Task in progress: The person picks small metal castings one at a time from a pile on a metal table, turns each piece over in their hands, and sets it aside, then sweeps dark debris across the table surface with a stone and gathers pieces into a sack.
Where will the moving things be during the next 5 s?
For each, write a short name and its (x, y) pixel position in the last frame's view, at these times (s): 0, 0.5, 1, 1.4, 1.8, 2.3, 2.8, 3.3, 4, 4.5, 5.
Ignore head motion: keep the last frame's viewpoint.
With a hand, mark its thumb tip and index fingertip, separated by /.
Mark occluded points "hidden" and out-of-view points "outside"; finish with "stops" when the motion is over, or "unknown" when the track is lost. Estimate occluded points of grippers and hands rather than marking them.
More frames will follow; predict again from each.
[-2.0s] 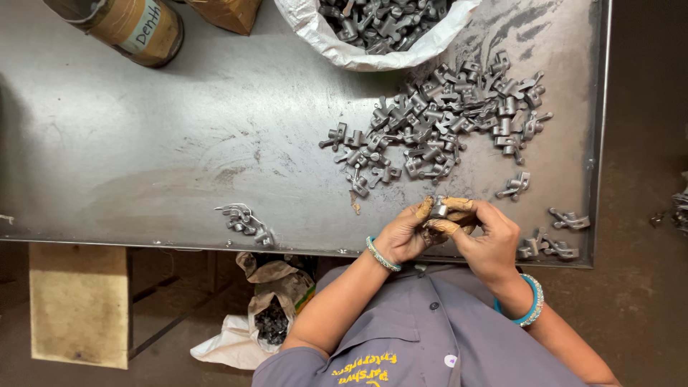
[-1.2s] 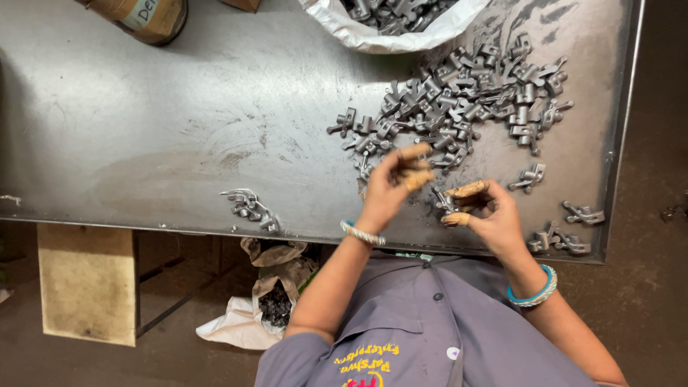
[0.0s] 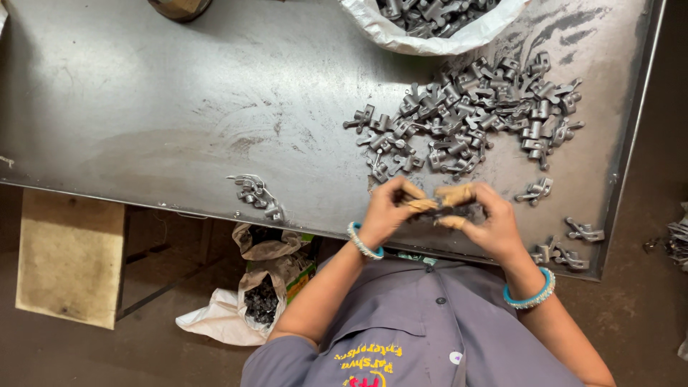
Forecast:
small grey metal casting: (442, 209) (199, 250) hidden hidden hidden hidden hidden hidden hidden hidden hidden
small grey metal casting: hidden hidden hidden (464, 175) (457, 159) (471, 182) (460, 200) hidden hidden hidden hidden
small grey metal casting: hidden hidden hidden hidden hidden hidden hidden (459, 178) (453, 206) hidden hidden
small grey metal casting: hidden hidden hidden hidden hidden hidden hidden hidden hidden (434, 168) (457, 192)
left hand: (427, 202)/(420, 198) (194, 254)/(192, 264) (197, 309)/(202, 317) (198, 197)/(183, 199) (417, 157)/(406, 145) (436, 184)/(439, 168) (455, 185)/(444, 184) (432, 144)/(429, 118) (447, 188)/(439, 179) (410, 143)/(403, 118) (396, 189)/(393, 143)

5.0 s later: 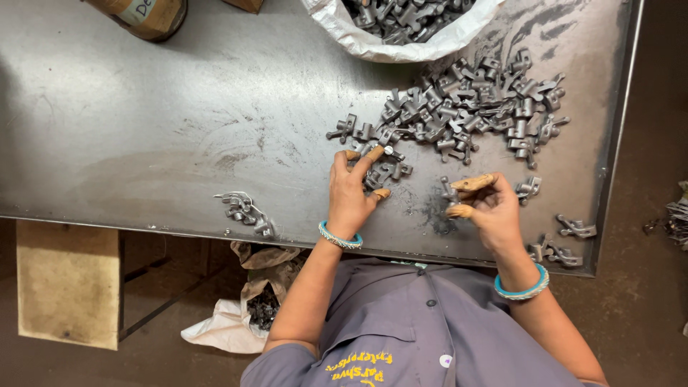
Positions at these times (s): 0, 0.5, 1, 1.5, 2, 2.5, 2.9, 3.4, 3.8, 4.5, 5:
small grey metal casting: (448, 192) (469, 202) hidden hidden hidden hidden hidden hidden hidden hidden hidden
small grey metal casting: hidden hidden (417, 186) (424, 197) (446, 195) (445, 207) hidden hidden hidden hidden hidden
small grey metal casting: hidden hidden hidden hidden (408, 159) (408, 159) (413, 190) (441, 191) (464, 192) hidden hidden
small grey metal casting: hidden hidden hidden hidden hidden hidden hidden (429, 204) (429, 204) (429, 204) (444, 179)
left hand: (387, 194)/(379, 149) (433, 194)/(428, 170) (383, 111)/(381, 91) (405, 172)/(402, 157) (417, 199)/(423, 167) (428, 202)/(434, 191) (388, 128)/(375, 92) (391, 189)/(390, 152) (418, 194)/(417, 165) (400, 115)/(394, 83) (409, 185)/(410, 154)
right hand: (457, 205)/(474, 188) (487, 198)/(480, 194) (438, 184)/(432, 167) (437, 207)/(444, 188) (463, 196)/(463, 187) (451, 198)/(447, 194) (426, 183)/(411, 158) (457, 199)/(457, 182) (479, 199)/(472, 185) (440, 189)/(451, 170) (456, 187)/(456, 173)

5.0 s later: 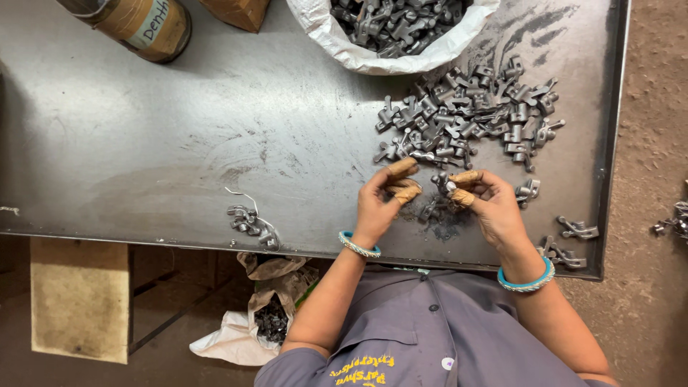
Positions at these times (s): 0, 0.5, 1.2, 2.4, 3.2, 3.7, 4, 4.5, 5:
small grey metal casting: (444, 185) (453, 200) hidden hidden hidden hidden hidden hidden hidden
small grey metal casting: hidden hidden (435, 200) (473, 180) (449, 186) hidden hidden hidden hidden
small grey metal casting: hidden hidden hidden hidden hidden (422, 153) (453, 183) (442, 190) (314, 204)
left hand: (410, 192)/(410, 161) (436, 197)/(439, 185) (407, 182)/(404, 165) (388, 139)/(440, 142) (429, 177)/(432, 169) (385, 68)/(374, 41) (400, 142)/(389, 112) (426, 193)/(418, 177) (311, 197)/(304, 191)
right hand: (456, 192)/(456, 178) (461, 194)/(451, 191) (431, 212)/(446, 193) (488, 183)/(491, 173) (464, 182)/(462, 178) (431, 165)/(438, 137) (458, 194)/(464, 168) (447, 199)/(464, 174) (425, 206)/(435, 178)

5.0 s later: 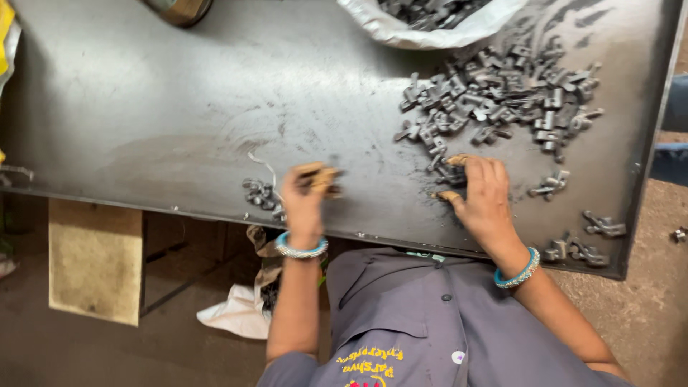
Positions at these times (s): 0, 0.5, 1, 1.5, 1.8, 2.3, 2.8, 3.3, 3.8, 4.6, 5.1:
small grey metal casting: (329, 183) (218, 253) hidden hidden hidden hidden hidden hidden hidden hidden hidden
small grey metal casting: (450, 174) (470, 176) (459, 184) (455, 181) (420, 20) hidden hidden hidden hidden hidden hidden
small grey metal casting: hidden hidden hidden (431, 145) (435, 149) (455, 173) (477, 184) (472, 182) (424, 132) hidden hidden
small grey metal casting: hidden hidden hidden hidden hidden (435, 144) (448, 154) (448, 154) (448, 154) (458, 178) (429, 67)
left hand: (327, 176)/(320, 168) (200, 250)/(205, 259) (288, 169)/(272, 158) (440, 170)/(440, 165) (401, 84)/(399, 67) (420, 147)/(422, 130) (441, 186)/(439, 169) (453, 183)/(455, 171) (415, 121)/(413, 113) (432, 175)/(438, 154) (420, 101)/(420, 91)
right hand: (443, 193)/(456, 164) (464, 187)/(476, 174) (469, 190)/(480, 176) (471, 176)/(466, 172) (432, 164)/(451, 148) (458, 183)/(472, 160) (496, 187)/(492, 182) (502, 180)/(481, 180) (470, 175)/(471, 160) (479, 184)/(469, 174) (454, 182)/(464, 164)

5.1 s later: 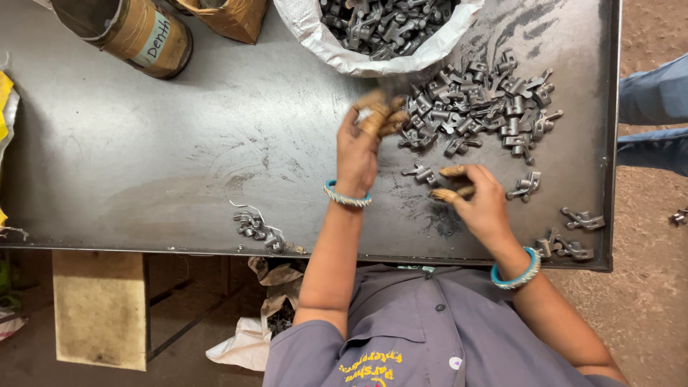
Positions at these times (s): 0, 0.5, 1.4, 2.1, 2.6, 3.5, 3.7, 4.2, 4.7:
small grey metal casting: (420, 174) (433, 185) (425, 198) hidden hidden hidden hidden hidden hidden
small grey metal casting: hidden hidden hidden (432, 189) (449, 191) hidden hidden hidden hidden
small grey metal casting: hidden hidden hidden hidden hidden (441, 188) (443, 190) (460, 188) (456, 189)
left hand: (392, 121)/(391, 112) (406, 147)/(408, 121) (418, 178)/(416, 170) (407, 183)/(408, 152) (421, 190)/(422, 175) (421, 184)/(416, 134) (418, 191)/(422, 141) (420, 204)/(425, 157) (428, 214)/(434, 192)
right hand: (438, 193)/(445, 174) (441, 191)/(444, 178) (442, 201)/(440, 186) (437, 196)/(443, 183) (466, 196)/(457, 184) (449, 199)/(451, 173) (448, 207)/(451, 176) (477, 190)/(476, 180) (451, 187)/(449, 171)

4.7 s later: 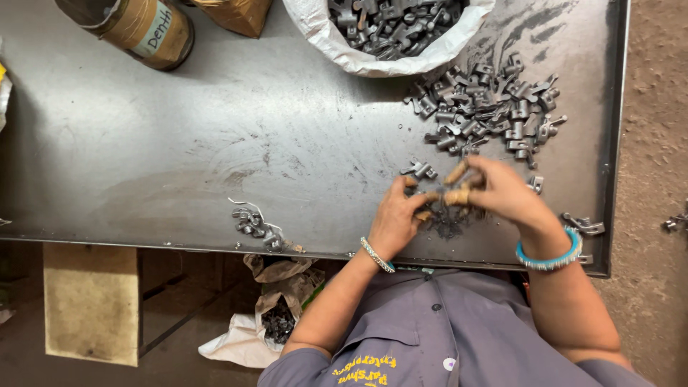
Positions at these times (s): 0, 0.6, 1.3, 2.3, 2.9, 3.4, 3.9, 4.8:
small grey metal casting: (457, 191) (428, 179) (443, 196) hidden hidden hidden hidden hidden
small grey metal casting: (428, 206) (425, 212) (425, 212) (440, 196) (352, 185) (196, 317) hidden hidden
left hand: (428, 215)/(435, 194) (413, 198)/(403, 178) (424, 192)/(427, 184) (422, 200)/(424, 185) (349, 191)/(345, 184) (190, 316)/(183, 321) (206, 340)/(199, 344) (453, 116)/(457, 73)
right hand: (452, 190)/(451, 173) (438, 185)/(438, 169) (452, 192)/(448, 187) (458, 193)/(457, 190) (445, 170)/(455, 142) unknown

